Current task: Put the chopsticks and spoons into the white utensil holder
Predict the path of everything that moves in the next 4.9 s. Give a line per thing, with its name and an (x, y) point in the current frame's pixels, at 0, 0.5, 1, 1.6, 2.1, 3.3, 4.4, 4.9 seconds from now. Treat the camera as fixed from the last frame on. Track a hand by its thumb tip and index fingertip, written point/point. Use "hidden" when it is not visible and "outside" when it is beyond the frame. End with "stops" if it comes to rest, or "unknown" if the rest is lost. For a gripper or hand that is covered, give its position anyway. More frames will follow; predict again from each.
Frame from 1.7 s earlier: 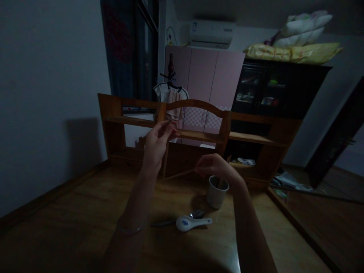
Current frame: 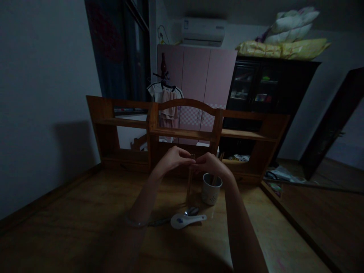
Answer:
wooden chopstick: (189, 184) (188, 183) (190, 183) (192, 182) (192, 182) (193, 183) (240, 160) (225, 169)
wooden chopstick: (191, 184) (190, 183) (192, 183) (193, 182) (193, 182) (194, 183) (240, 162) (226, 170)
left hand: (196, 162)/(191, 163) (196, 161)/(192, 161) (196, 161)/(193, 160) (198, 161)/(195, 161) (198, 161)/(196, 160) (199, 171)/(197, 170) (185, 138)/(185, 143) (180, 131)/(187, 145)
right hand: (190, 167)/(193, 171) (191, 167)/(193, 170) (191, 168)/(193, 170) (193, 169)/(194, 170) (195, 171)/(197, 172) (197, 159)/(196, 159) (251, 149)/(250, 153) (231, 159)/(232, 164)

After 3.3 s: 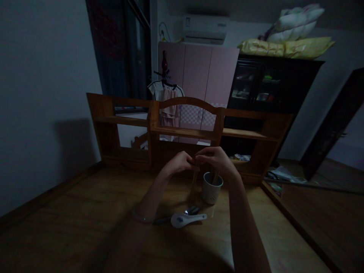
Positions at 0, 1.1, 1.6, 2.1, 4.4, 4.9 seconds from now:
wooden chopstick: (194, 182) (241, 160) (226, 168) (225, 171) hidden hidden
wooden chopstick: (195, 182) (241, 161) (227, 169) (227, 172) hidden hidden
metal spoon: (176, 215) (176, 215) (176, 215) (176, 215) (171, 196) (178, 211)
metal spoon: hidden hidden hidden hidden (169, 200) (173, 215)
left hand: (200, 170)/(197, 169) (186, 137)/(186, 141) (181, 130)/(188, 143) (183, 136)/(185, 143) (179, 182)/(181, 179) (189, 207)/(189, 200)
right hand: (198, 158)/(197, 158) (253, 149)/(252, 152) (233, 159)/(233, 163) (229, 164)/(231, 168) unknown

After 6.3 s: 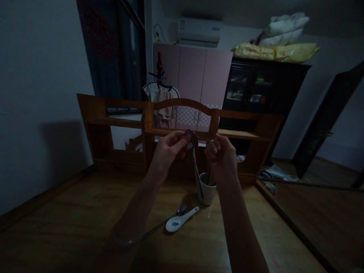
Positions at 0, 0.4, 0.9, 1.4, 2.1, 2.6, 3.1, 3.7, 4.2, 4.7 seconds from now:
metal spoon: (195, 162) (191, 161) (187, 160) (198, 157) (201, 157) (199, 159) (202, 161) (203, 162) (199, 167) (197, 169)
left hand: (191, 137)/(191, 137) (185, 136)/(187, 138) (191, 140)/(191, 137) (202, 148)/(206, 139) (206, 156)/(207, 142) (205, 161)/(208, 148) (208, 162)/(209, 150) unknown
right hand: (217, 134)/(222, 148) (194, 143)/(194, 152) (188, 155)/(188, 156) (202, 150)/(200, 144) (206, 147)/(206, 146) (212, 143)/(212, 137) (214, 141)/(212, 139) (211, 144)/(212, 146) (209, 144)/(208, 150) (210, 144)/(206, 146)

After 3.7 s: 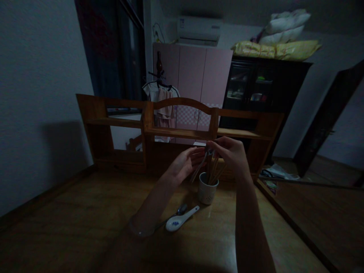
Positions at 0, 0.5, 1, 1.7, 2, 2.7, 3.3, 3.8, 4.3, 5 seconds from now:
metal spoon: (202, 162) (199, 167) (196, 169) (208, 163) (205, 169) (205, 174) stops
metal spoon: (165, 221) (165, 221) (165, 221) (165, 221) (165, 221) (176, 214) (164, 203) (178, 182) (195, 168) hidden
right hand: (211, 143)/(212, 145) (209, 143)/(207, 149) (210, 143)/(206, 145) (218, 146)/(213, 145) (210, 158)/(205, 157) (212, 166)/(204, 164) (207, 161)/(202, 156) (192, 163)/(188, 161) (193, 161)/(194, 164) (200, 158)/(197, 143)

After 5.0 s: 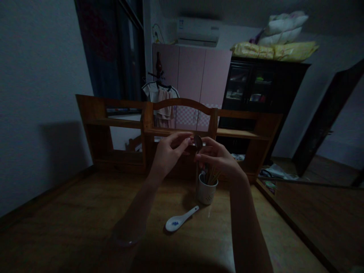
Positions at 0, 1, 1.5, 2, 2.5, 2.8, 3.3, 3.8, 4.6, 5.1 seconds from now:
metal spoon: (197, 163) (201, 158) (202, 159) (202, 159) (203, 162) (203, 162) (201, 164) (210, 167) (213, 168) (207, 176)
left hand: (191, 140)/(193, 135) (205, 167)/(206, 160) (204, 166)/(207, 162) (203, 168)/(207, 163) (204, 166)/(210, 165) (203, 168)/(206, 166) (205, 169)/(202, 166) (210, 173)/(213, 172) (198, 151)/(196, 155) (190, 149)/(193, 160)
right hand: (199, 159)/(196, 144) (202, 147)/(205, 147) (214, 142)/(209, 136) (214, 144)/(209, 137) (211, 145)/(207, 144) (210, 147)/(206, 141) (211, 147)/(207, 145) (216, 155)/(216, 151) (218, 151)/(219, 154) (208, 169)/(209, 170)

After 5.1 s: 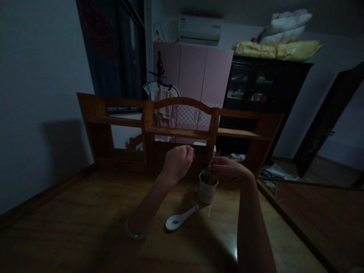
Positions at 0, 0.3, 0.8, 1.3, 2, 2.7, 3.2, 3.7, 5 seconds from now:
white ceramic spoon: (180, 218) (180, 218) (180, 218) (180, 218) (181, 220) (182, 220) (180, 218) (176, 194) (221, 146)
left hand: (191, 148)/(194, 159) (192, 149)/(191, 161) (201, 196)/(198, 193) (194, 219)/(198, 215) (195, 216)/(197, 202) (193, 213)/(195, 205) (192, 210)/(194, 203) (188, 185)/(189, 183) (205, 159)/(202, 156)
right hand: (209, 168)/(210, 169) (211, 168)/(212, 169) (216, 174)/(214, 173) (221, 182)/(219, 182) (221, 179)/(219, 181) (220, 180)/(218, 182) (220, 173)/(223, 180) (226, 157)/(226, 163) (233, 141)/(230, 139)

